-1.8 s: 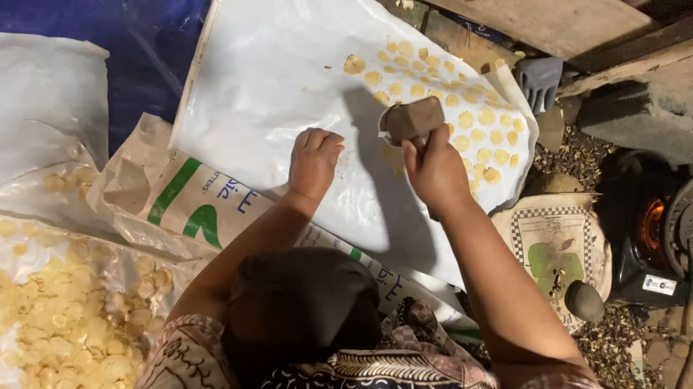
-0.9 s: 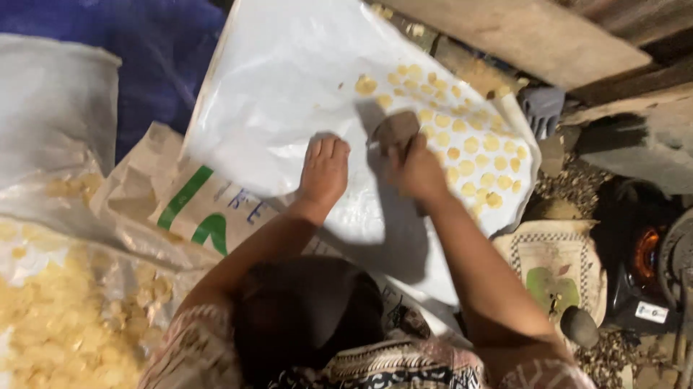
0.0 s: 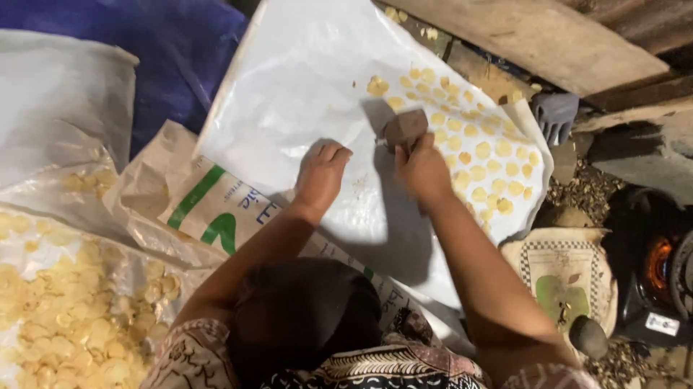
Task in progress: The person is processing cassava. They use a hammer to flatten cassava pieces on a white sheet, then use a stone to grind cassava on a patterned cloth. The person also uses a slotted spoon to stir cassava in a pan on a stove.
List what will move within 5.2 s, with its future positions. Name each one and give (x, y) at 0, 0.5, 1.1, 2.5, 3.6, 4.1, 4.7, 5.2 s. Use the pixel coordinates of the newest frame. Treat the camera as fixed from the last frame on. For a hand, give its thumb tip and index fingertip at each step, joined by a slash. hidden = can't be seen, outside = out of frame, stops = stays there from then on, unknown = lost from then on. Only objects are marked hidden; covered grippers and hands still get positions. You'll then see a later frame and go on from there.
hammer with brown handle: (412, 140) (431, 139) (412, 157) (441, 228) stops
white plastic sheet with flattened cassava pieces: (363, 140) (363, 140) (363, 140) (366, 145) (379, 135) stops
left hand: (348, 158)/(349, 155) (376, 165)/(383, 151) (358, 166)/(362, 151) (357, 144)/(349, 111) (444, 153)/(452, 147) (424, 141)/(430, 132) unknown
right hand: (399, 151)/(423, 146) (418, 150)/(438, 152) (401, 171)/(426, 165) (541, 301)/(529, 285) (489, 197)/(486, 180) (476, 161)/(482, 163) outside outside

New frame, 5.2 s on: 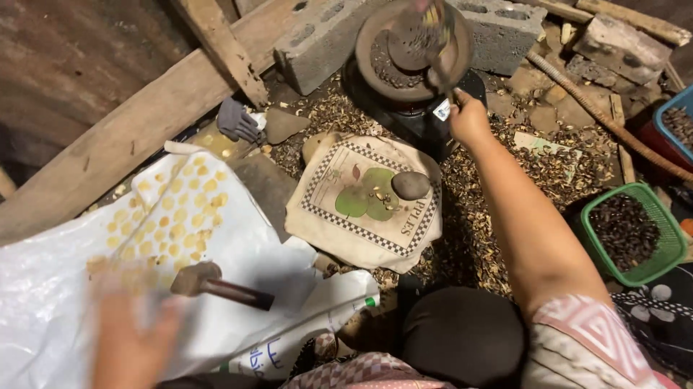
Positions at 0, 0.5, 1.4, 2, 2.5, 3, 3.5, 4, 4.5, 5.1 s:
slotted spoon with wooden handle: (433, 65) (432, 64) (418, 68) (425, 64) (449, 55) (435, 67) (427, 73) (422, 65) (427, 59) (426, 57)
left hand: (180, 307)/(162, 301) (390, 214)/(383, 182) (373, 213)/(363, 185) stops
right hand: (454, 109)/(456, 92) (458, 108)/(456, 100) (456, 108)/(454, 106) (457, 107)/(457, 104) (480, 99)/(483, 96) (477, 108)/(481, 109) (469, 106)/(471, 107) (466, 108)/(464, 106) (470, 103)/(471, 99) (471, 102)/(471, 99)

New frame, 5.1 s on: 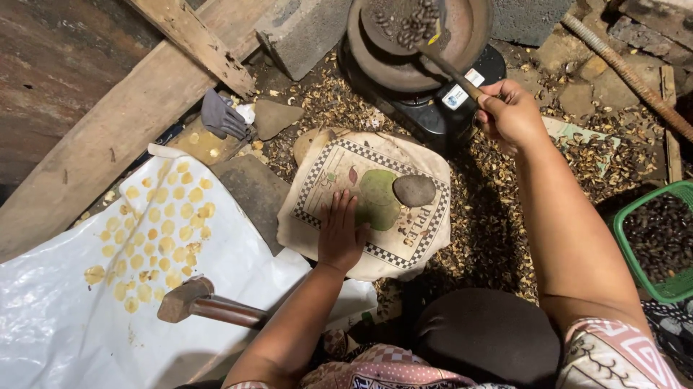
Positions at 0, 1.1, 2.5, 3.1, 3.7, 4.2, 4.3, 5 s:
round grey stone: (414, 190) (414, 190) (414, 190) (411, 187) (413, 200) (396, 200) (396, 198) (391, 192)
slotted spoon with wooden handle: (427, 50) (425, 63) (457, 90) stops
handful of small cassava pieces: hidden hidden hidden hidden hidden (366, 214) (363, 212) (351, 209)
left hand: (370, 227)/(357, 200) (369, 227)/(357, 200) (356, 199)/(333, 172) (371, 188)/(370, 197) (380, 214)/(373, 206) (370, 216)/(364, 205) (366, 217)/(361, 206) (357, 210)/(353, 200)
right hand: (486, 99)/(485, 95) (490, 101)/(491, 96) (412, 58)/(414, 50) (396, 202)/(395, 176) (407, 206)/(412, 181) (390, 206)/(390, 182) (390, 210)/(391, 187) (386, 201)/(387, 179)

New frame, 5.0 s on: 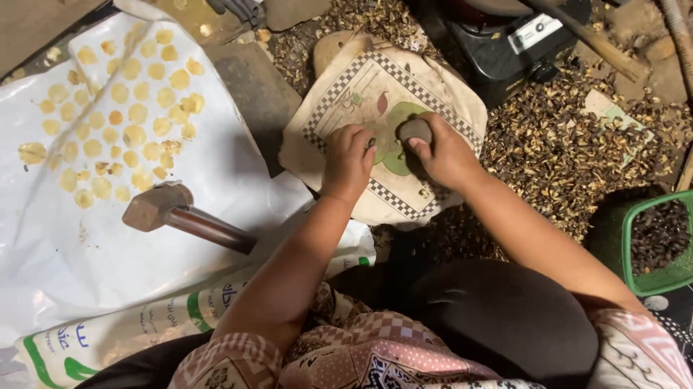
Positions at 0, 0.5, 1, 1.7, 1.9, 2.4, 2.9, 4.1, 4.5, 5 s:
round grey stone: (415, 134) (403, 139) (400, 129) (401, 124) (412, 135) (390, 127) (400, 118) (421, 122) (454, 130) (454, 130)
handful of small cassava pieces: (371, 144) hidden hidden (367, 145) (377, 146) (365, 139) (380, 136) (390, 151) (391, 145) (360, 143)
left hand: (377, 147)/(376, 133) (388, 149)/(382, 134) (380, 147)/(383, 130) (372, 150)/(370, 137) (380, 150)/(376, 138) (360, 154)/(363, 143) (370, 140)/(376, 119) (378, 152)/(372, 124) (386, 154)/(392, 145) (358, 146)/(361, 148)
right hand: (413, 144)/(420, 118) (404, 154)/(404, 124) (402, 142)/(405, 116) (399, 144)/(402, 115) (410, 148)/(413, 122) (391, 144)/(388, 117) (404, 133)/(408, 109) (420, 141)/(429, 112) (398, 167)/(402, 166) (393, 141)/(399, 136)

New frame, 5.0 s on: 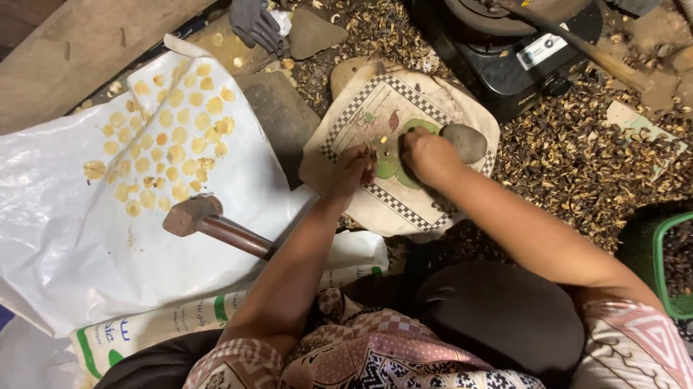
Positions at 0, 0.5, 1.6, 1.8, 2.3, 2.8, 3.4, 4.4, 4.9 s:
hammer with brown handle: (217, 227) (217, 227) (217, 227) (215, 223) (272, 193) (191, 61) (227, 102) (264, 134) (251, 125)
handful of small cassava pieces: (371, 155) (369, 146) (78, 199) (107, 226) hidden hidden hidden hidden (152, 185)
left hand: (369, 158)/(371, 159) (359, 140)/(373, 146) (57, 195)/(75, 174) (97, 219)/(109, 218) (175, 183)/(172, 179) (223, 115)/(212, 104) (166, 179)/(159, 173) (160, 152)/(156, 144) (160, 181)/(147, 177)
right hand: (404, 153)/(410, 148) (386, 150)/(383, 143) (247, 217)/(242, 200) (208, 239)/(219, 214) (251, 200)/(275, 185) (186, 90)/(183, 81) (209, 116)/(234, 88) (247, 139)/(274, 123) (240, 139)/(264, 126)

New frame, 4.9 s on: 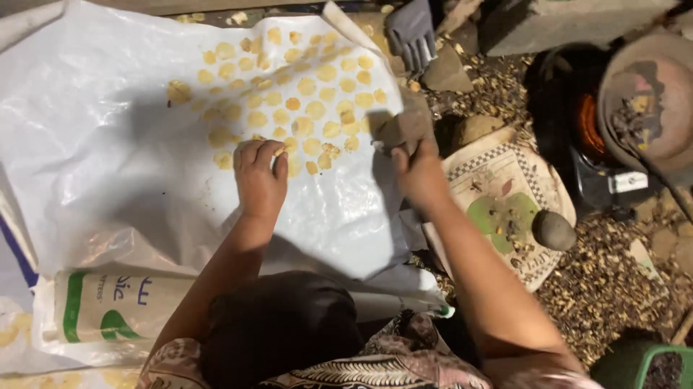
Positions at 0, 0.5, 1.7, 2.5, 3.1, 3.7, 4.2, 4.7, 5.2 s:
hammer with brown handle: (408, 140) (413, 134) (386, 136) (327, 172) (279, 178) (287, 195) (315, 202) (344, 212) (344, 212)
white plastic sheet with flattened cassava pieces: (225, 162) (225, 162) (225, 162) (225, 162) (225, 162) (225, 162) (242, 163) (243, 164) (329, 195)
left hand: (288, 152)/(283, 144) (298, 146)/(291, 143) (286, 154)/(283, 146) (272, 193)/(253, 168) (218, 203)/(212, 184) (219, 203)/(218, 184) (244, 177)/(214, 150) (237, 181)/(212, 150) (363, 321)/(363, 283)
right hand: (397, 150)/(417, 146) (399, 143)/(422, 138) (376, 147)/(397, 144) (314, 197)/(331, 201) (271, 198)/(299, 182) (276, 208)/(302, 197) (306, 216)/(327, 205) (434, 235)/(444, 222) (502, 231)/(511, 209)

